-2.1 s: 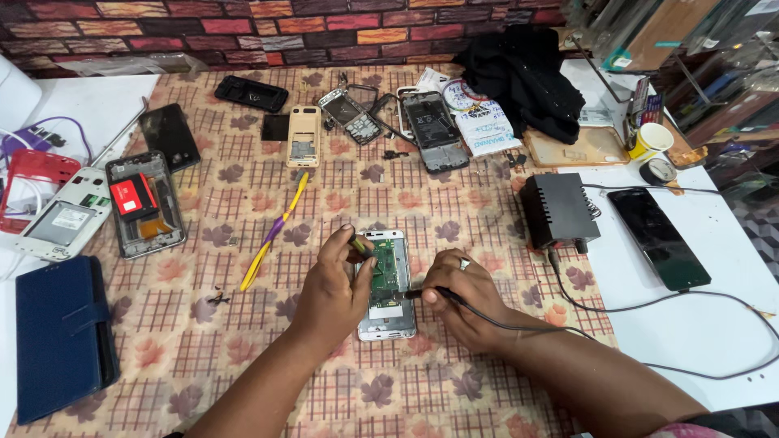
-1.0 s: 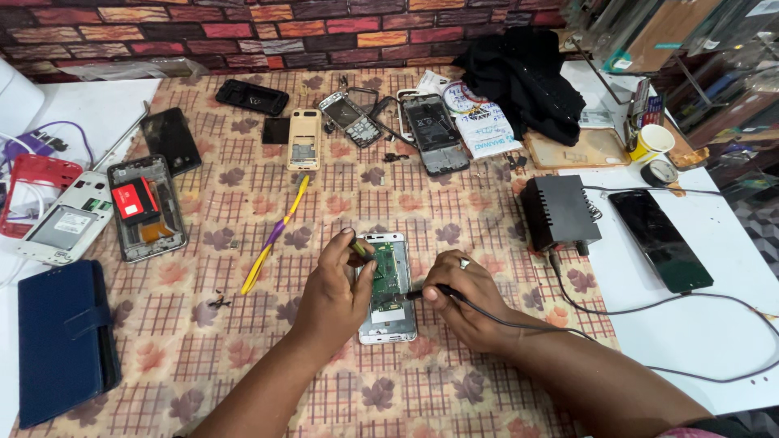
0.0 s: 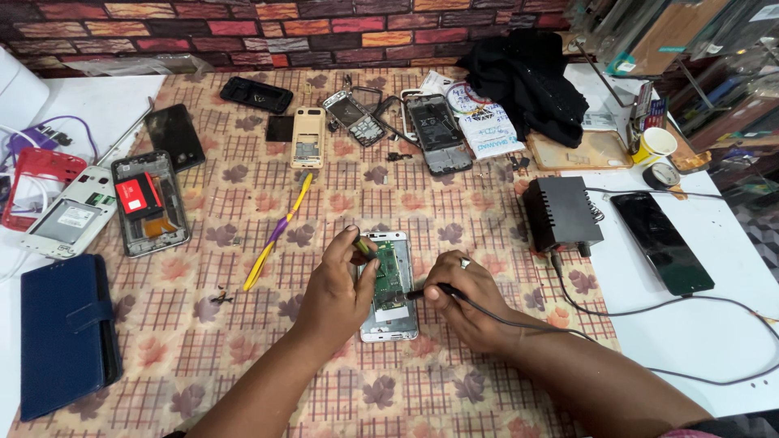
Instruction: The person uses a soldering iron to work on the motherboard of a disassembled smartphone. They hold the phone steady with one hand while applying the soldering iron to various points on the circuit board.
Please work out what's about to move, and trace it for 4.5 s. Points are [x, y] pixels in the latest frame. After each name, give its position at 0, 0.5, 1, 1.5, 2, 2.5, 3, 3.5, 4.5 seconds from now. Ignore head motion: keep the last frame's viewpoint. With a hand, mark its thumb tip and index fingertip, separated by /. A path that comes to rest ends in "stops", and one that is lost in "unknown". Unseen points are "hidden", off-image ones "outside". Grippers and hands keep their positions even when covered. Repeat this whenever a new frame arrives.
black corded soldering iron: [421, 293] [422, 292] [423, 290] [423, 289] [428, 285] [427, 287] [425, 288] [434, 276] [429, 278]
right hand: [426, 291]/[431, 287] [424, 291]/[429, 287] [426, 285]/[430, 284] [425, 284]/[431, 280] [435, 281]/[438, 278] [432, 284]/[435, 280] [428, 286]/[433, 282] [441, 268]/[441, 264] [433, 274]/[438, 269]

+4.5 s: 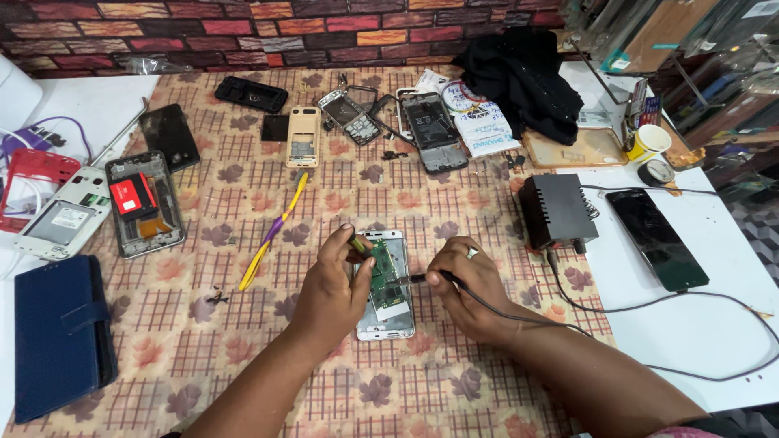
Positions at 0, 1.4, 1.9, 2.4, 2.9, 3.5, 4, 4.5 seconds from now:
black corded soldering iron: [425, 277] [420, 283] [419, 286] [421, 282] [425, 269] [437, 253] stops
right hand: [429, 274]/[434, 268] [422, 287]/[429, 287] [420, 290]/[426, 288] [422, 282]/[429, 278] [430, 269]/[436, 264] [446, 240]/[448, 239] stops

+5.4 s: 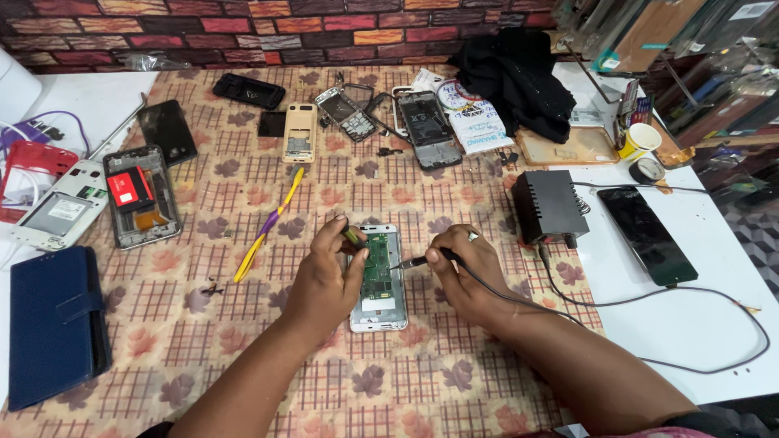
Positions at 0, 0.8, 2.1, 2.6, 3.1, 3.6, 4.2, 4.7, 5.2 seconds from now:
right hand: [429, 253]/[438, 252] [427, 260]/[435, 256] [427, 258]/[434, 256] [421, 267]/[427, 262] stops

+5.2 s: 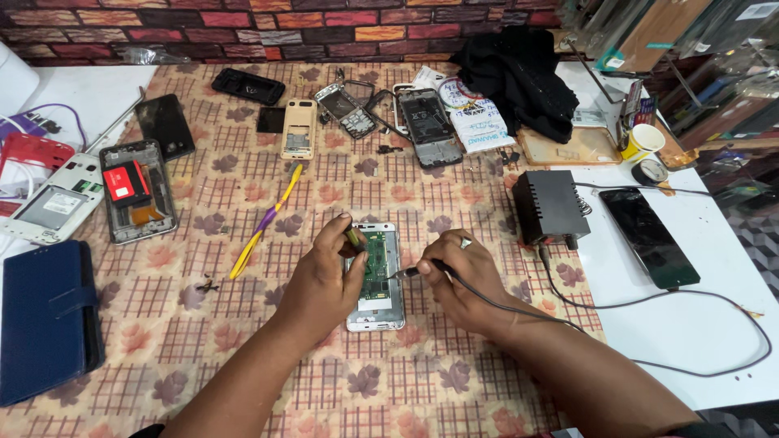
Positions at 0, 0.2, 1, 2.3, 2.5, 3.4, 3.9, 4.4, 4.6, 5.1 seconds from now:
right hand: [421, 265]/[428, 261] [434, 254]/[439, 250] [421, 261]/[430, 257] [427, 256]/[433, 252] [427, 257]/[433, 253] [435, 248]/[440, 245] [427, 256]/[435, 250] stops

